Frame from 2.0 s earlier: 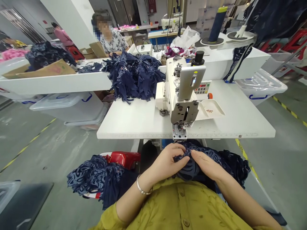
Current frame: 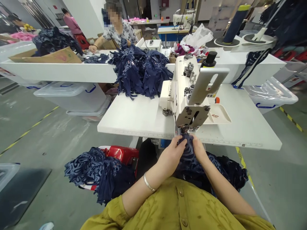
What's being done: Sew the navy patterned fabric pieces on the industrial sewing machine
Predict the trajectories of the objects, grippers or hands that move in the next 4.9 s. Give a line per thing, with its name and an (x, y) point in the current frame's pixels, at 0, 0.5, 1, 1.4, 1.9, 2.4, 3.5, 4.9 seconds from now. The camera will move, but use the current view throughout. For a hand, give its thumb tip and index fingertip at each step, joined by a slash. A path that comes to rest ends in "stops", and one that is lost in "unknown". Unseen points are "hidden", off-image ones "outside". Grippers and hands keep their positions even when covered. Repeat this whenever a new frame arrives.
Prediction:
navy patterned bra piece: (189, 153) (145, 164) (158, 157) (177, 169) (175, 155) (186, 156) (186, 159) (149, 152)
left hand: (184, 148)/(187, 142) (148, 142)/(144, 145) (139, 141)/(137, 138) (187, 167)/(180, 166) (176, 139)/(175, 136) (180, 147)/(186, 139) (183, 177)/(174, 147) (186, 162)/(185, 166)
right hand: (192, 138)/(185, 136) (163, 168)/(163, 165) (179, 158)/(185, 163) (195, 149)/(189, 149) (187, 131)/(187, 125) (187, 126)/(187, 119) (189, 156)/(184, 158) (213, 162)/(209, 164)

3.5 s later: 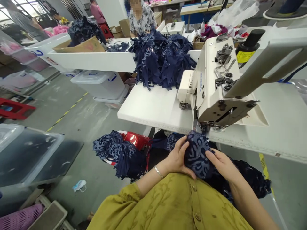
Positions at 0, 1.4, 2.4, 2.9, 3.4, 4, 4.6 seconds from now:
navy patterned bra piece: (198, 155) (160, 142) stops
navy patterned bra piece: hidden (215, 170) (277, 180) (213, 171) (212, 165) (207, 153) (208, 151)
left hand: (196, 173)/(189, 142) (201, 159)/(198, 163) (222, 154)/(221, 159) (216, 161)/(214, 159) (209, 152)/(210, 153) (191, 144)/(202, 134) (193, 144)/(202, 134)
right hand: (205, 154)/(199, 155) (235, 166)/(228, 166) outside (229, 168)/(220, 160) (220, 142)/(215, 141) (207, 121)/(203, 116) (207, 120)/(203, 114)

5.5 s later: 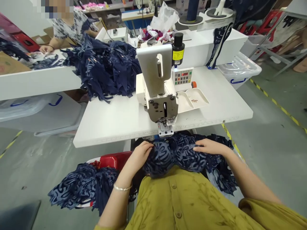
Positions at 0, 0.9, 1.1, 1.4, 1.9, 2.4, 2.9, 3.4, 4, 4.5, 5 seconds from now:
navy patterned bra piece: (174, 157) (163, 159) (163, 159) (162, 157) (162, 155) (154, 163) (154, 166) (133, 154) (136, 154) stops
navy patterned bra piece: hidden hidden hidden hidden hidden hidden hidden (180, 147) (183, 150) (178, 160) (177, 150)
left hand: (154, 148)/(157, 147) (162, 138)/(163, 131) (165, 142)/(171, 134) (165, 141)/(170, 132) (165, 142)/(171, 130) (167, 141)/(170, 131) (157, 164)/(150, 148) (133, 161)/(128, 152) (176, 147)/(177, 144) (175, 147)/(176, 152) (165, 143)/(172, 134)
right hand: (193, 150)/(201, 153) (169, 122)/(167, 120) (168, 120)/(163, 115) (167, 118)/(162, 111) (167, 118)/(164, 113) (174, 125)/(173, 118) (177, 153)/(172, 155) (179, 140)/(180, 139) (183, 149)/(185, 152) (184, 153)/(175, 145) (172, 122)/(170, 124)

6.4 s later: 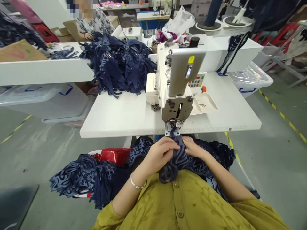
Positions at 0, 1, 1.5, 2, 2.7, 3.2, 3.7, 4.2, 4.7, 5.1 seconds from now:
navy patterned bra piece: (175, 158) (178, 155) (180, 153) (181, 152) (174, 156) (133, 147) (142, 151) (138, 152) stops
navy patterned bra piece: hidden hidden hidden hidden hidden hidden (183, 152) (181, 164) (185, 159) (182, 147)
left hand: (174, 146)/(180, 145) (174, 142)/(170, 149) (172, 142)/(177, 134) (172, 140)/(176, 132) (181, 175)/(169, 142) (123, 151)/(126, 139) (157, 154)/(157, 149) (172, 150)/(176, 146) (183, 146)/(184, 145) (169, 142)/(177, 134)
right hand: (179, 147)/(176, 140) (185, 133)/(181, 135) (176, 122)/(173, 118) (176, 120)/(172, 111) (184, 147)/(179, 150) (176, 142)/(174, 141) (181, 159)/(181, 161) (190, 155)/(180, 157) (190, 134)/(183, 138) (179, 120)/(177, 119)

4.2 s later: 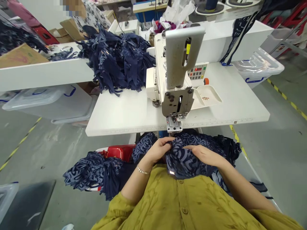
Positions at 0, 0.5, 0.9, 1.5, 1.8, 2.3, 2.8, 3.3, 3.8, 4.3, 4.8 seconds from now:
navy patterned bra piece: (184, 158) (187, 153) (184, 141) (186, 141) (185, 141) (182, 142) (173, 154) (187, 156) (172, 144) (183, 144) (185, 144)
left hand: (174, 144)/(177, 141) (184, 140)/(185, 139) (170, 137)/(178, 129) (170, 139)/(176, 128) (169, 139)/(175, 128) (171, 137)/(176, 128) (156, 138)/(160, 139) (192, 156)/(190, 148) (162, 127)/(160, 130) (173, 137)/(178, 128) (173, 136)/(178, 127)
right hand: (192, 149)/(182, 151) (191, 128)/(184, 132) (179, 114)/(177, 113) (175, 113)/(172, 108) (176, 113)/(173, 108) (186, 120)/(182, 122) (188, 148)/(198, 151) (190, 150)/(190, 153) (178, 121)/(177, 121) (176, 114)/(171, 109) (177, 113)/(173, 106)

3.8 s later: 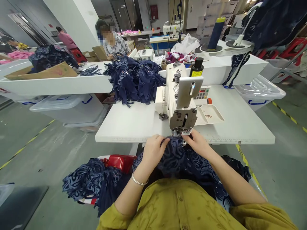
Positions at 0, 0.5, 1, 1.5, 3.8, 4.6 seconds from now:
navy patterned bra piece: (176, 158) (187, 158) (188, 159) (185, 159) (146, 158) (146, 158)
navy patterned bra piece: hidden hidden hidden hidden (193, 172) (187, 154)
left hand: (168, 139)/(165, 142) (177, 150)/(183, 141) (178, 149)/(183, 140) (184, 167)/(179, 146) (189, 160)/(189, 158) (173, 153)/(180, 141)
right hand: (183, 135)/(182, 135) (181, 128)/(177, 124) (183, 128)/(178, 121) (186, 155)/(181, 155) (194, 151)/(195, 158) (182, 128)/(178, 125)

